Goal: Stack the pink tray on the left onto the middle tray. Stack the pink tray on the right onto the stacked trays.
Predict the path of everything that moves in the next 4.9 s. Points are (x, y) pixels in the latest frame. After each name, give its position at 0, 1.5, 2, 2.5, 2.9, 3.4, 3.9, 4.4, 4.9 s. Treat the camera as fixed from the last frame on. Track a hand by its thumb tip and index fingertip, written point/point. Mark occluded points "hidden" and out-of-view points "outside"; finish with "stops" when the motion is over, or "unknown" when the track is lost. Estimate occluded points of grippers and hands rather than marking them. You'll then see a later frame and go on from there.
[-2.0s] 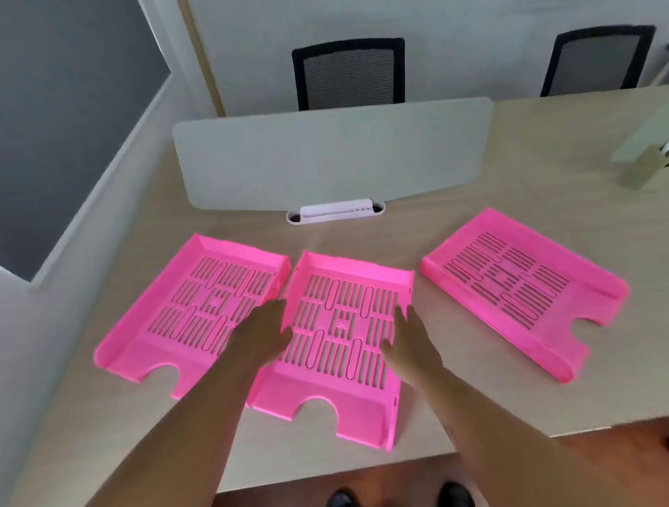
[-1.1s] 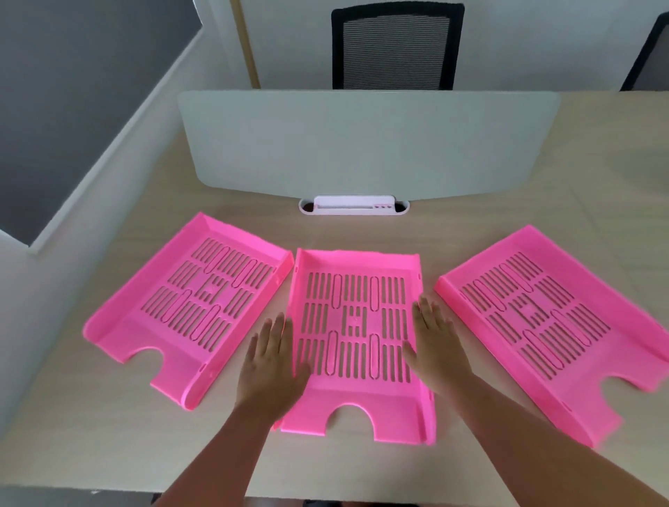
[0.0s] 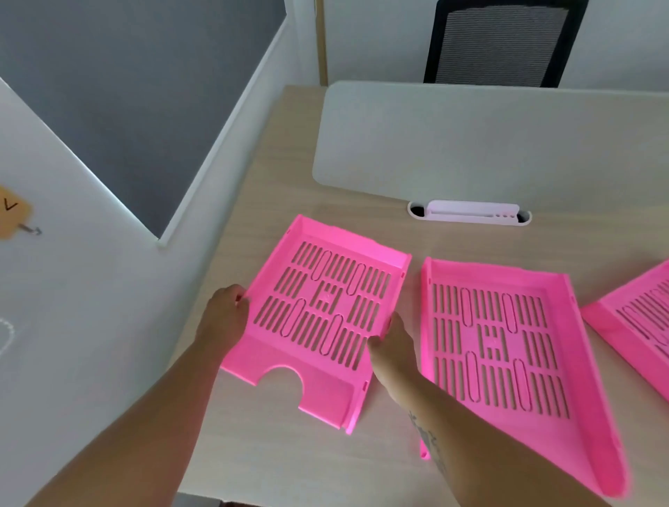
pink slotted paper tray: (319, 314) (535, 362) (529, 362) (521, 362) (529, 360) (502, 325) (500, 322) (484, 312) (479, 376)
left hand: (241, 296)/(245, 301) (445, 362)/(455, 369) (433, 368)/(451, 384) (427, 368)/(445, 371) (446, 388)/(453, 385) (430, 390)/(424, 376) (431, 382)/(430, 370) (422, 378)/(412, 364) (481, 327)/(424, 302)
right hand: (380, 342)/(383, 313) (624, 372)/(599, 333) (621, 374)/(593, 336) (615, 366)/(592, 332) (622, 394)/(613, 363) (585, 407)/(578, 382) (583, 404)/(575, 387) (563, 394)/(558, 375) (657, 380)/(656, 337)

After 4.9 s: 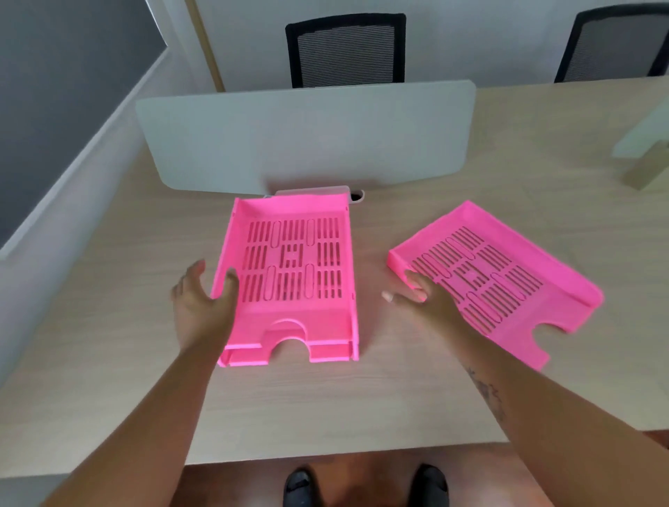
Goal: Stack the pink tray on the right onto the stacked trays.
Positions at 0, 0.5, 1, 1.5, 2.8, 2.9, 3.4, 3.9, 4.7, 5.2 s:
pink slotted paper tray: (491, 284) (484, 286) (487, 281) (350, 207) (289, 247) (289, 249) (290, 243) (288, 246) (287, 238) (287, 249)
left hand: (228, 272)/(203, 264) (454, 286)/(421, 268) (455, 310)/(457, 309) (269, 239)/(287, 223) (220, 309)/(221, 298) (219, 312)/(220, 300) (219, 299)/(221, 293) (214, 306)/(214, 295) (224, 296)/(224, 298) (221, 315)/(223, 311)
right hand: (385, 295)/(403, 267) (562, 272)/(562, 257) (590, 286)/(583, 283) (446, 236)/(443, 234) (348, 298)/(353, 281) (349, 303)/(353, 287) (348, 292)/(354, 280) (347, 298)/(352, 285) (330, 294)/(350, 281) (332, 311)/(354, 295)

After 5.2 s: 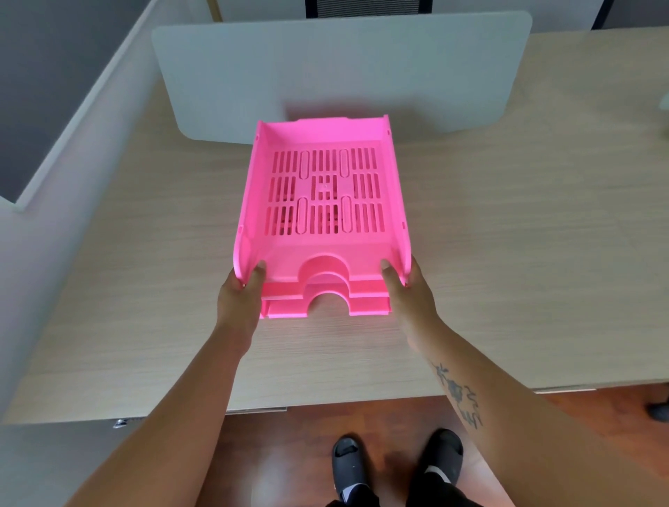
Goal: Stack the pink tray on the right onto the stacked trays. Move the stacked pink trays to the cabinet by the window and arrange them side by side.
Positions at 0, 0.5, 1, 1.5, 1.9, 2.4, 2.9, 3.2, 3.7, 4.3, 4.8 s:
pink slotted paper tray: (326, 282) (327, 283) (332, 249) (354, 223) (216, 401) hidden hidden hidden hidden hidden hidden
pink slotted paper tray: (327, 296) (330, 297) (335, 280) (349, 253) (241, 382) hidden hidden outside outside stops
pink slotted paper tray: (324, 200) (324, 198) (328, 177) (349, 130) (89, 355) hidden hidden hidden hidden hidden hidden
left hand: (262, 265)/(261, 263) (258, 258)/(269, 256) (254, 222)/(271, 227) (262, 199)/(278, 210) outside unknown
right hand: (381, 260)/(397, 246) (381, 252)/(381, 252) (400, 216)/(394, 216) (464, 170)/(430, 177) (389, 328)/(313, 298) unknown

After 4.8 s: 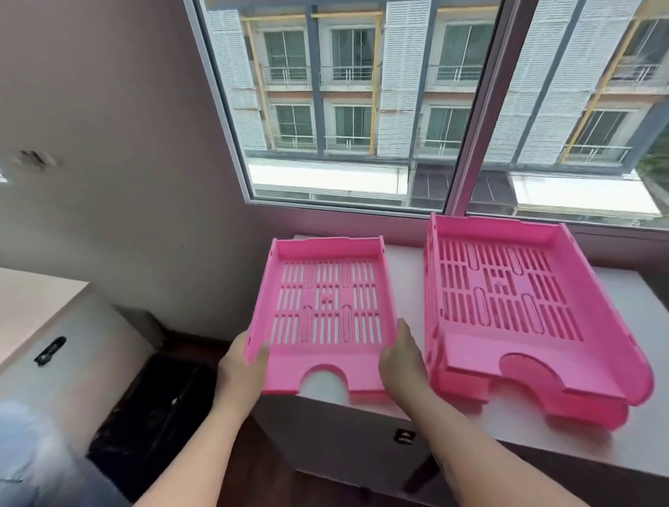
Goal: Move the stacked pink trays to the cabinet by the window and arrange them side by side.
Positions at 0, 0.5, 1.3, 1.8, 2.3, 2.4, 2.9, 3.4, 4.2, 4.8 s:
pink slotted paper tray: (512, 303) (512, 303) (548, 290) outside (652, 359) (661, 359) (624, 325) stops
pink slotted paper tray: (470, 389) (470, 389) (470, 389) (470, 389) (468, 321) (472, 322) (463, 304) (473, 304) stops
pink slotted paper tray: (326, 312) (325, 310) (325, 310) (325, 310) (325, 310) (325, 310) (325, 310) (325, 310) (332, 298) (347, 282)
left hand: (263, 342)/(259, 333) (363, 251)/(342, 235) (488, 296)/(490, 307) (643, 350)/(615, 342) (557, 385)/(525, 350) (558, 387)/(527, 351) (530, 359)/(504, 327) (509, 313)/(484, 284) (374, 337)/(363, 309) (405, 298)/(381, 287)
right hand: (391, 347)/(401, 315) (459, 263)/(468, 236) outside/(664, 314) outside outside outside/(661, 375) (632, 372)/(615, 340) (599, 313)/(592, 289) (448, 340)/(449, 315) (459, 335)/(462, 304)

